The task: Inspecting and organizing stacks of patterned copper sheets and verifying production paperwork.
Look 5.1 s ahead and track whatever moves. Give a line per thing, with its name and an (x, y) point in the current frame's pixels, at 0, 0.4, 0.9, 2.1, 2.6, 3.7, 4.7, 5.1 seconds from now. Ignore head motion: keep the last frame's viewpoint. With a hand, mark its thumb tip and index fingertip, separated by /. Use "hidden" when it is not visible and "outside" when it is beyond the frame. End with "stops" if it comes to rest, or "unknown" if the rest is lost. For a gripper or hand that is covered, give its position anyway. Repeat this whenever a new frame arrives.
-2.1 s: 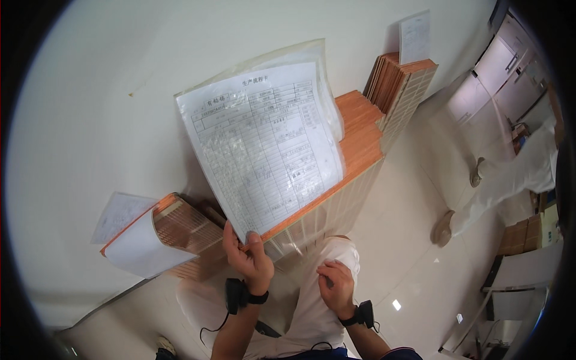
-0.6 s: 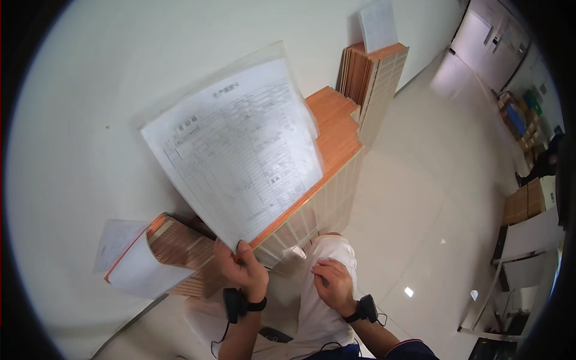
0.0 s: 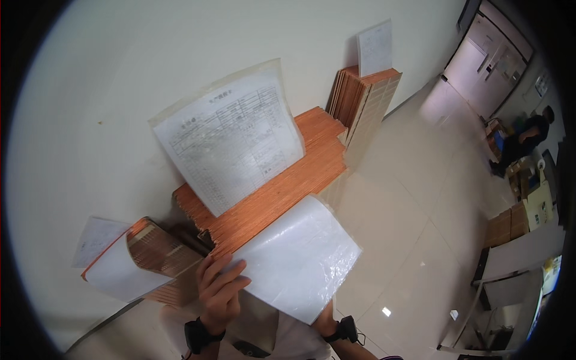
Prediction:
production card in clear plastic sleeve: (297, 259) (289, 246) (260, 258) (255, 257) (249, 256) (272, 259) (221, 170) (223, 172)
production card in yellowed plastic sleeve: (232, 139) (232, 139) (232, 139) (216, 135) (224, 86) stops
left hand: (236, 284)/(244, 284) (251, 266)/(245, 252) (235, 247)/(220, 225) (171, 154)/(174, 171) (211, 270)/(187, 244) (235, 273)/(240, 258) (203, 227)/(195, 215) (205, 228)/(197, 216)
right hand: (306, 297)/(306, 283) (365, 268)/(363, 265) (263, 244)/(261, 223) (251, 250)/(250, 228) (253, 249)/(251, 227) (345, 219)/(345, 211) unknown

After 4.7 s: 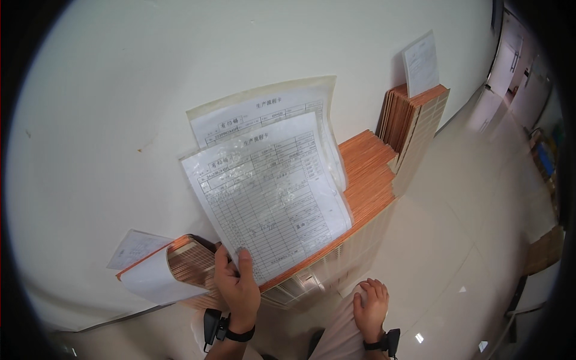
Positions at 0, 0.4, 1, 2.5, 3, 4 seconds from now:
production card in clear plastic sleeve: (265, 196) (267, 199) (282, 208) (324, 295) (334, 302) (233, 244)
left hand: (243, 252)/(237, 238) (245, 253)/(239, 240) (258, 285)/(252, 274) (297, 305)/(300, 300) (287, 301)/(285, 296) (237, 318)/(234, 310)

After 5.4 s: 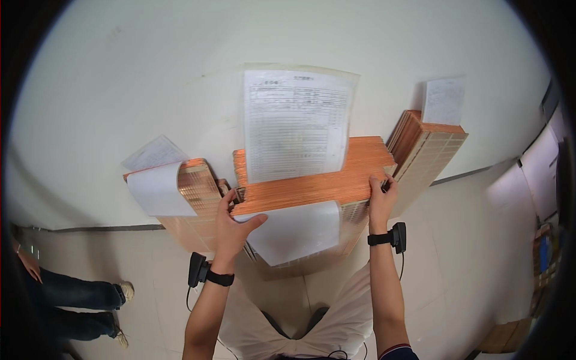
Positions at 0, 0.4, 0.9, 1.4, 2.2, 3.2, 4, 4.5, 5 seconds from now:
production card in clear plastic sleeve: (292, 231) (293, 235) (295, 233) (299, 232) (310, 260) (303, 265) (310, 255) (295, 256) (298, 255)
production card in yellowed plastic sleeve: (297, 124) (297, 124) (297, 124) (297, 124) (304, 161) (312, 174) (299, 178) (291, 179) (321, 195)
stack of patterned copper sheets: (306, 191) (312, 192) (308, 192) (308, 193) (325, 244) (322, 244) (334, 229) (344, 213) (369, 206)
left hand: (265, 217)/(236, 191) (266, 217)/(238, 190) (265, 219)/(236, 192) (272, 220)/(244, 180) (266, 270)/(229, 210) (266, 276)/(217, 218) (282, 254)/(264, 212) (280, 250)/(271, 220) (273, 244)/(273, 218)
right hand: (374, 177)/(383, 176) (375, 176)/(385, 177) (382, 167)/(388, 166) (381, 168)/(389, 167) (403, 205)/(408, 200) (397, 207)/(407, 200) (403, 204)/(404, 198) unknown

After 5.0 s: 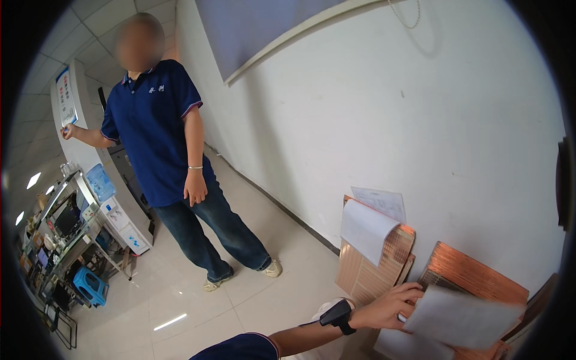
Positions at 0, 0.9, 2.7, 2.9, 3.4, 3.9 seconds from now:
production card in clear plastic sleeve: (409, 347) hidden (424, 337) stops
production card in yellowed plastic sleeve: (464, 318) (435, 343) (462, 240) (461, 235) (464, 242) (464, 245)
stack of patterned copper sheets: (477, 355) (497, 339) (490, 335) stops
left hand: (406, 327)/(425, 310) (408, 316)/(427, 300) (428, 264)/(419, 272) (426, 264)/(420, 269) (429, 265)/(427, 266) (428, 267)/(427, 265)

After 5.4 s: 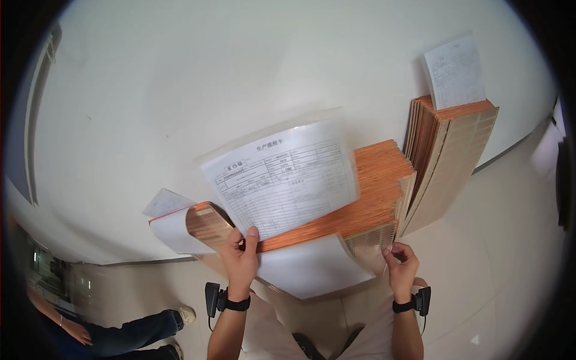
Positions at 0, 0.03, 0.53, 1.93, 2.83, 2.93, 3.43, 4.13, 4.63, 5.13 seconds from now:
production card in clear plastic sleeve: (311, 267) (311, 267) (311, 267) (311, 267) (261, 180) (267, 182) (273, 183) stops
production card in yellowed plastic sleeve: (284, 175) (281, 175) (280, 174) (282, 102) (282, 102) (282, 102) (282, 102) (282, 102) (282, 102) hidden
single patterned copper sheet: (364, 252) (364, 251) (372, 247) hidden (323, 266) (321, 267) (318, 267) (324, 268) (321, 265) (314, 284)
left hand: (253, 229)/(256, 225) (254, 229)/(256, 225) (252, 227)/(257, 224) (221, 211)/(229, 216) (255, 264)/(235, 216) (254, 260)/(236, 220) (247, 284)/(236, 271) (253, 296)/(253, 293) (243, 299)/(243, 294) (250, 273)/(225, 263)

